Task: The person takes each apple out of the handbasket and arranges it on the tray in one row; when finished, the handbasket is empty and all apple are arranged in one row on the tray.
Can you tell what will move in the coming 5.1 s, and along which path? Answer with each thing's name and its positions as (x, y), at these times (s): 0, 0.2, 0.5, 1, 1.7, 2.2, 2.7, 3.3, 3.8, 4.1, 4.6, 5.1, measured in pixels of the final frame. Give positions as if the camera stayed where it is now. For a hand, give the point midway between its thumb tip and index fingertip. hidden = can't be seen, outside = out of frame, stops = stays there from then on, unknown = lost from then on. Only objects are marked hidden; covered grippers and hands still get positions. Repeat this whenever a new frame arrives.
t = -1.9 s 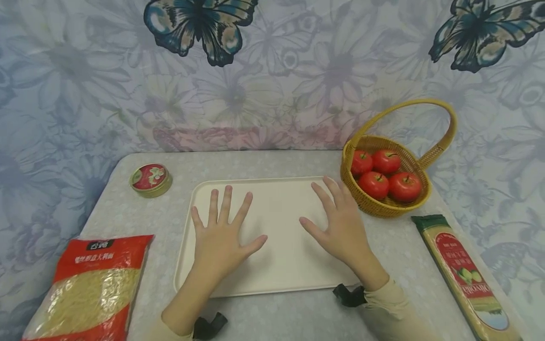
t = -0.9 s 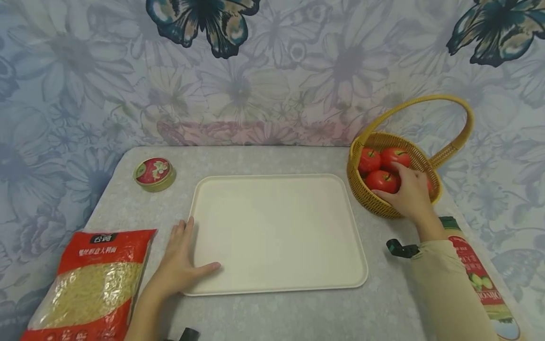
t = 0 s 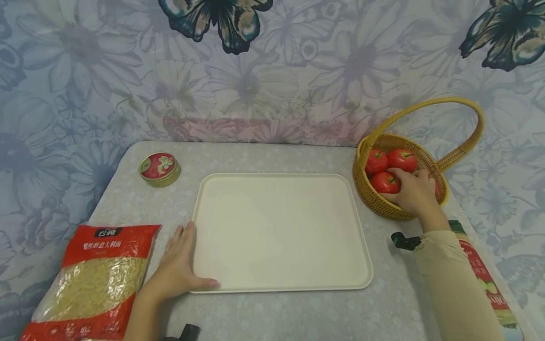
red apple: (386, 184) (387, 183) (391, 177) (364, 177) (249, 195) (211, 200) (207, 199) (211, 200) stops
red apple: (436, 189) (436, 189) (436, 189) (436, 189) (436, 189) (436, 189) (436, 189) (436, 189) (436, 189) (436, 189) (418, 186) (416, 185)
right hand: (375, 182) (375, 181) (380, 174) (351, 177) (237, 195) (200, 200) (195, 198) (253, 185) (366, 169) (403, 168) (406, 172) (404, 174)

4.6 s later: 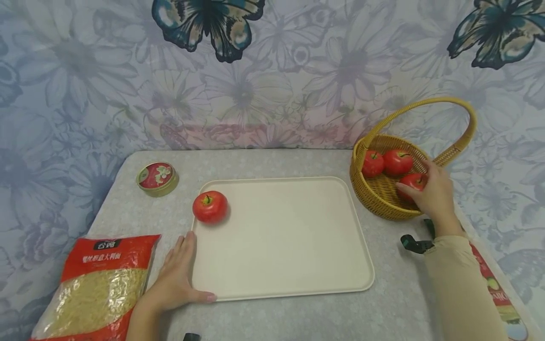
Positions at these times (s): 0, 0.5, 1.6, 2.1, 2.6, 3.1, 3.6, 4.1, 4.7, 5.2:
red apple: (413, 185) (411, 184) (404, 184) (401, 171) (357, 176) (297, 184) (265, 192) (254, 198) stops
right hand: (402, 171) (401, 173) (393, 183) (389, 167) (343, 173) (284, 183) (254, 191) (243, 198) stops

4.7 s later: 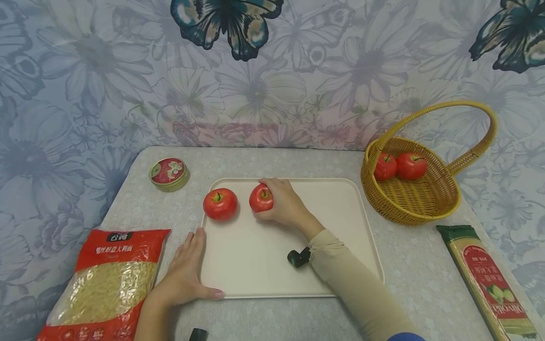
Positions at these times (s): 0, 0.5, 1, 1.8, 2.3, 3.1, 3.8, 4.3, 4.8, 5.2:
red apple: (385, 167) (385, 167) (385, 167) (385, 167) (385, 167) (387, 165) (384, 164) (384, 166) (395, 166) (397, 168)
right hand: (250, 197) (250, 197) (262, 191) (361, 175) (381, 159) (378, 157) (372, 162) (373, 165) (385, 163) (385, 164)

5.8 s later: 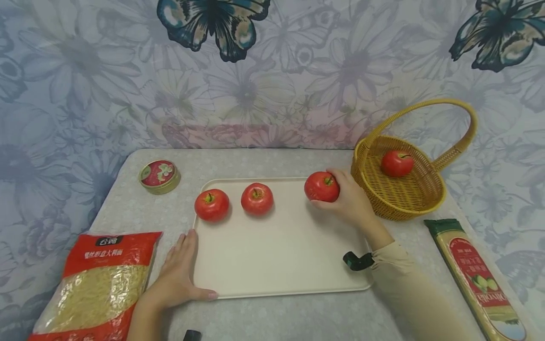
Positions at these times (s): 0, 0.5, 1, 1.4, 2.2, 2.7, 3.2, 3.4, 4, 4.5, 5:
red apple: (322, 188) (301, 196) (298, 197) stops
right hand: (313, 186) (292, 194) (289, 195) (287, 196) (326, 187) (377, 164) (384, 156) (385, 156) (385, 163) (382, 169) (385, 164)

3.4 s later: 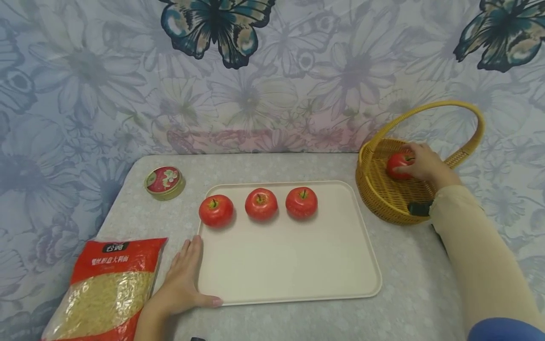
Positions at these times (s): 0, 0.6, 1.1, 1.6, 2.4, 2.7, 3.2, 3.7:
red apple: (400, 166) (398, 167) (398, 173) (401, 166) (385, 179) (361, 189) (342, 204) (338, 205)
right hand: (390, 158) (390, 165) (387, 171) (391, 166) (372, 179) (352, 189) (333, 202) (330, 201)

